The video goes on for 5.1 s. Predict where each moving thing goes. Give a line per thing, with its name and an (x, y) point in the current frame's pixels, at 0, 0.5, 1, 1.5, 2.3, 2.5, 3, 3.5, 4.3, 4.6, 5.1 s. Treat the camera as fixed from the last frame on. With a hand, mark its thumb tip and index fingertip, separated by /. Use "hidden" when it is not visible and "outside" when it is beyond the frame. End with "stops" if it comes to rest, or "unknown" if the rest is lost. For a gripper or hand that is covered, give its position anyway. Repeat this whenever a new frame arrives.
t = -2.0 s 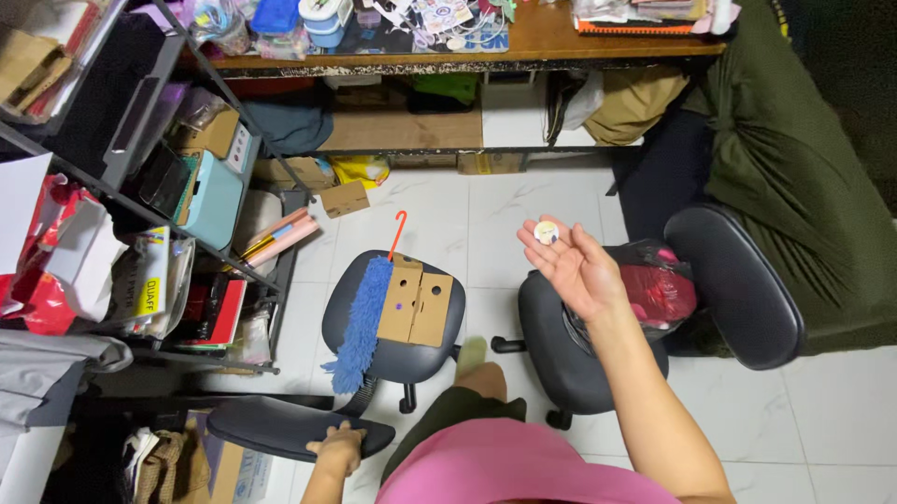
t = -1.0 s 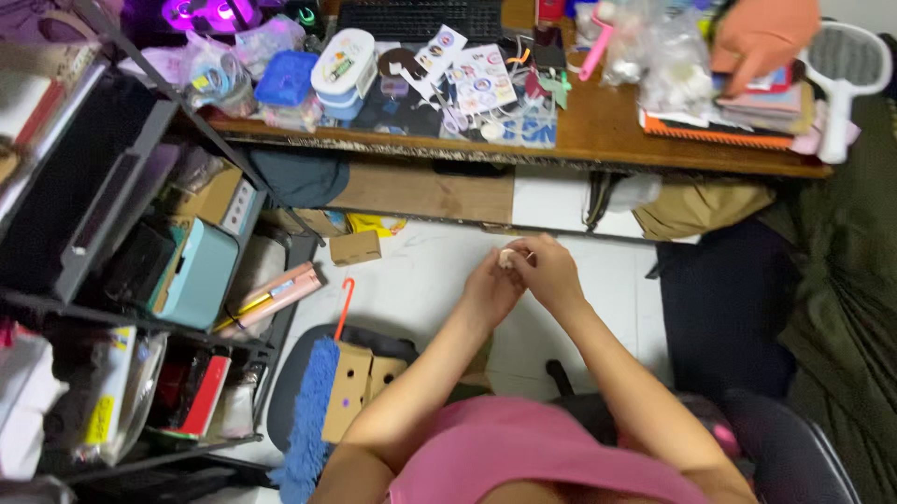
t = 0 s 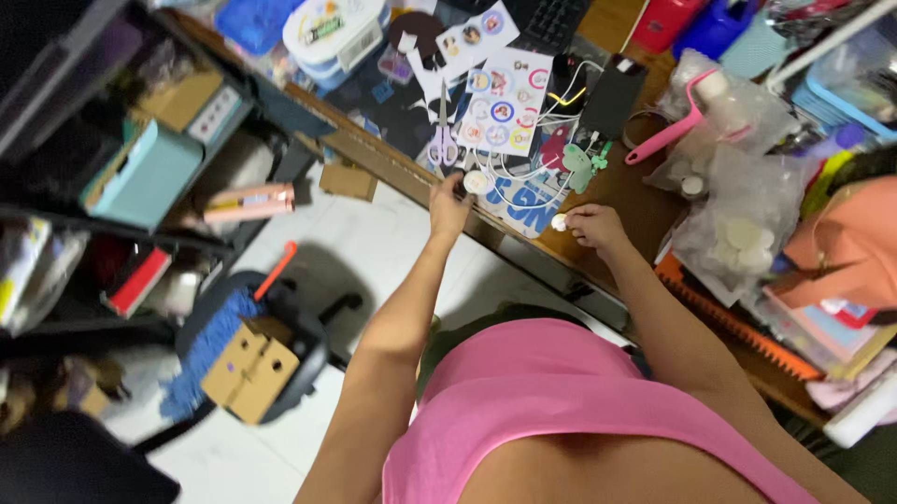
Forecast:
stack of round printed paper cutouts: (478, 182) (475, 182) (473, 186) (471, 190) (532, 236) (607, 237) (638, 224) (669, 211) (533, 217) (442, 274) (298, 345)
clear bag of white plastic badge backs: (743, 231) (743, 231) (743, 231) (743, 231) (743, 231) (743, 231) (728, 212) (666, 189) (521, 194) (428, 250) (284, 327)
clear bag of metal badge shells: (690, 157) (690, 157) (690, 157) (690, 157) (690, 157) (690, 157) (690, 157) (685, 149) (677, 132) (502, 193) (322, 268)
left hand: (470, 198)/(458, 173) (483, 195)/(468, 171) (488, 195)/(474, 179) (470, 188)/(469, 181) (518, 222)/(526, 218) (602, 206)/(607, 220) (722, 245)/(689, 206) (661, 211)/(650, 198) (526, 221)/(525, 205) (434, 279)/(429, 254) (292, 353)/(292, 328)
right hand: (564, 217)/(564, 215) (571, 203)/(569, 195) (534, 163)/(528, 155) (529, 176)/(519, 167) (572, 230)/(565, 201) (769, 184)/(782, 153) (770, 200)/(765, 192) (752, 163)/(742, 154) (692, 139)/(707, 132) (513, 184)/(487, 137) (285, 282)/(257, 278)

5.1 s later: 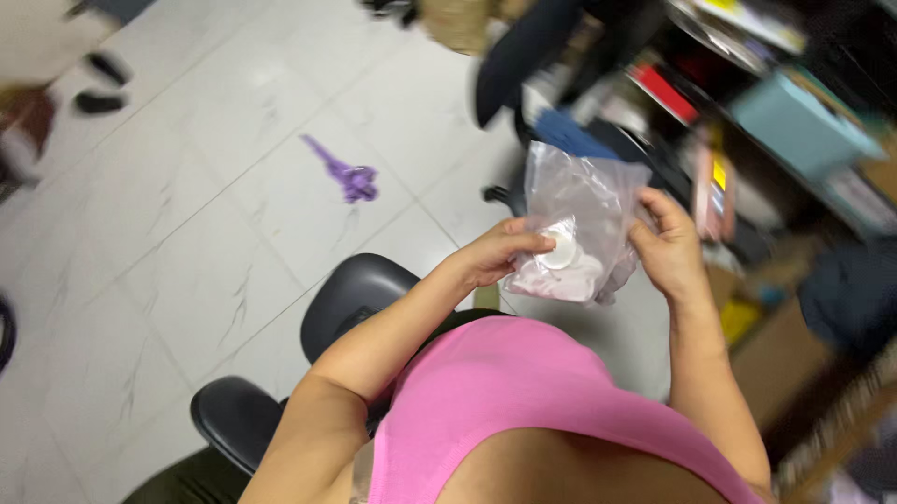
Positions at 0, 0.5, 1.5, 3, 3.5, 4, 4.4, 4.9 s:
stack of round printed paper cutouts: (556, 249) (527, 188) (435, 82) (181, 5) (195, 52) (244, 139) (267, 105) (341, 123)
clear bag of white plastic badge backs: (572, 227) (527, 168) (437, 67) outside (194, 59) (243, 147) (271, 108) (348, 123)
clear bag of metal badge shells: (625, 252) (561, 153) (470, 52) (211, 32) (229, 115) (243, 174) (258, 168) (293, 172)
left hand: (549, 244)/(567, 232) (520, 184)/(525, 176) (424, 74)/(426, 71) outside (186, 38)/(201, 64) (243, 128)/(264, 145) (263, 97)/(277, 104) (339, 122)/(348, 124)
right hand: (621, 222)/(627, 191) (555, 143)/(546, 143) (452, 72)/(449, 63) (174, 17)/(205, 17) (146, 82)/(211, 96) (209, 155)/(248, 149) (230, 156)/(261, 162) (278, 169)/(290, 167)

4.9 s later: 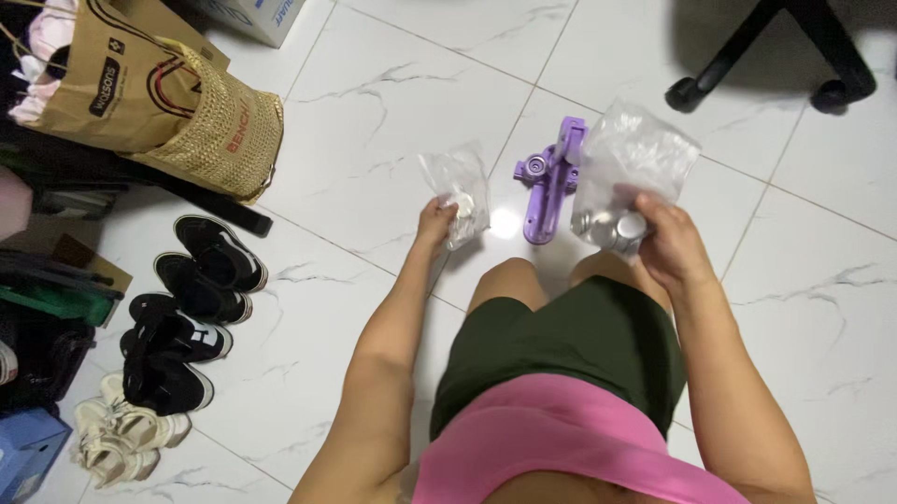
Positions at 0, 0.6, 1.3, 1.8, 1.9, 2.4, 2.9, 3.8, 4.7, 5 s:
clear bag of metal badge shells: (631, 179) (639, 204) (655, 207) (660, 212) (656, 219) (622, 264) (630, 268) (616, 258) (639, 286) (654, 287)
left hand: (458, 206)/(455, 198) (450, 212)/(434, 202) (452, 228)/(424, 206) (602, 263)/(606, 244) (596, 262)/(598, 243) (575, 292)/(574, 262) (589, 294)/(580, 248) (604, 279)/(597, 237) (568, 270)/(621, 281) (649, 319)/(657, 295)
right hand: (642, 197)/(618, 190) (641, 222)/(634, 214) (659, 228)/(649, 222) (663, 253)/(675, 223) (708, 260)/(758, 213) (677, 307)/(680, 285) (699, 292)/(677, 291) (643, 275)/(639, 266) (677, 274)/(679, 261) (673, 298)/(674, 282)

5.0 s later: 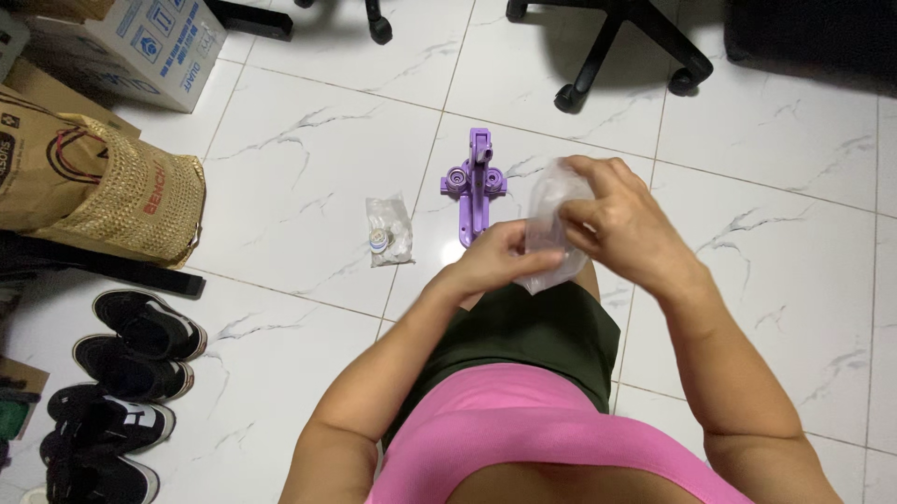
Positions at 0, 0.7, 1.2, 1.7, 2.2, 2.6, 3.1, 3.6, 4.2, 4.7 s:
clear bag of metal badge shells: (552, 228) (550, 250) (558, 248) (547, 233) (537, 234) (532, 252) (540, 265) (492, 277) (413, 256) (397, 271)
round metal badge shell: hidden hidden (577, 237) (566, 233) (555, 231) (560, 236) (567, 243) (548, 252) (510, 178) (500, 180)
left hand: (555, 257)/(563, 241) (545, 225)/(555, 223) (556, 240)/(555, 233) (555, 243)/(548, 233) (544, 242)/(541, 227) (525, 228)/(515, 191) (554, 236)/(557, 242) (494, 264)/(497, 257) (404, 252)/(403, 238) (386, 272)/(390, 259)
right hand: (567, 230)/(564, 215) (570, 233)/(577, 213) (573, 233)/(583, 216) (567, 246)/(572, 226) (560, 240)/(569, 229) (572, 214)/(581, 206) (571, 259)/(577, 261) (548, 267)/(556, 239) (501, 186)/(504, 169) (499, 183)/(499, 171)

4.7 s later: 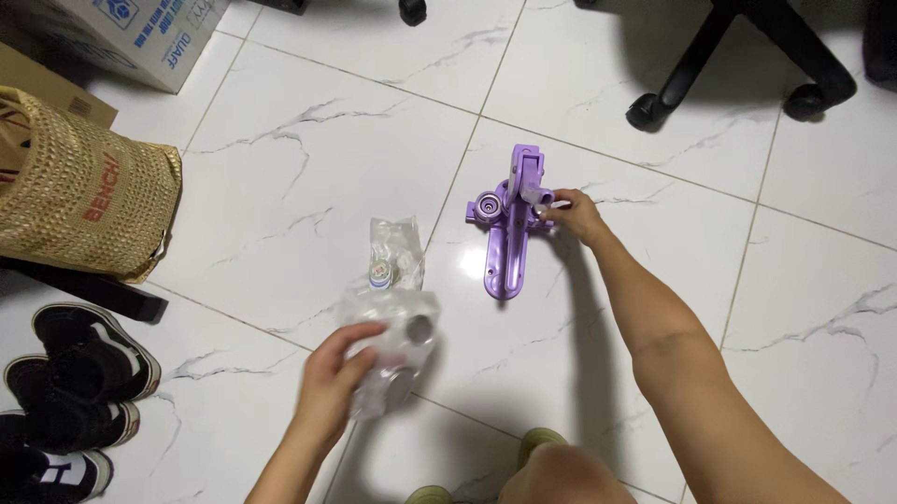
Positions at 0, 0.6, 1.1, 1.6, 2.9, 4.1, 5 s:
stack of round printed paper cutouts: (380, 274) (380, 274) (380, 274) hidden (362, 267) (493, 454) (493, 434)
clear bag of metal badge shells: (390, 347) (452, 310) (454, 291) (415, 310) stops
round metal badge shell: (544, 211) (543, 213) hidden hidden hidden (535, 252) (535, 252)
left hand: (370, 355)/(380, 332) (443, 307)/(437, 299) (453, 290)/(449, 284) (419, 272)/(408, 257) (356, 260)/(376, 256) (465, 415)/(477, 402) (486, 416)/(489, 393)
right hand: (542, 216)/(544, 199) (541, 213)/(545, 201) (537, 214)/(545, 197) (570, 238)/(575, 227) (401, 279)/(401, 272) (570, 451)/(549, 425) (575, 434)/(568, 389)

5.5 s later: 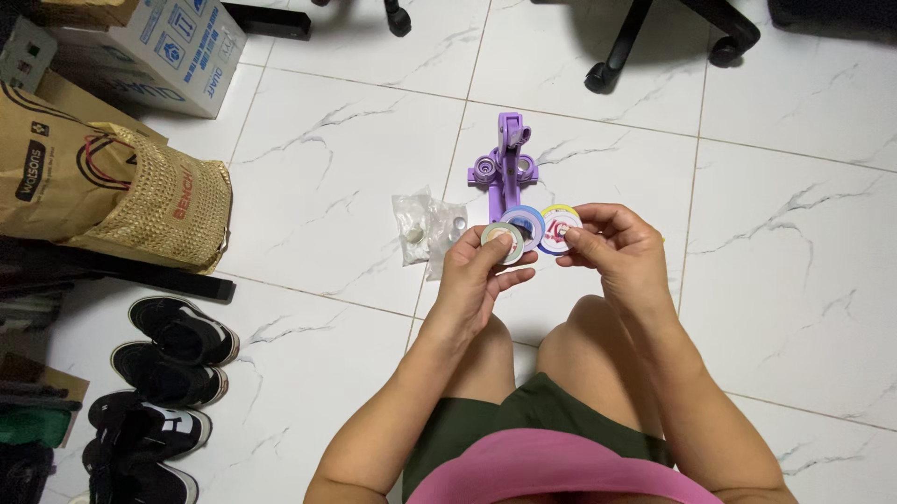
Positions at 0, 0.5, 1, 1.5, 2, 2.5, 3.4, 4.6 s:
stack of round printed paper cutouts: (512, 235) (523, 236) (526, 238) (535, 239) (530, 239) (530, 239) (525, 240) (468, 256)
white paper circle with red print: (559, 231) (562, 234) (570, 239) (607, 210) (579, 210) (583, 210) (579, 220) (523, 168)
yellow-rimmed paper circle: hidden hidden hidden (563, 227) (569, 230) (574, 226) (520, 241) (469, 257)
left hand: (503, 235)/(508, 235) (511, 230)/(519, 230) (514, 237)/(522, 226) (520, 238)/(523, 222) (513, 234)/(528, 224) (517, 232)/(526, 224) (528, 238)/(512, 211) (470, 251)/(464, 245)
right hand: (572, 228)/(572, 213) (568, 237)/(572, 220) (579, 238)/(583, 210) (620, 217)/(613, 207) (585, 230)/(586, 224) (589, 228)/(593, 223) (596, 221)/(603, 197) (529, 161)/(531, 157)

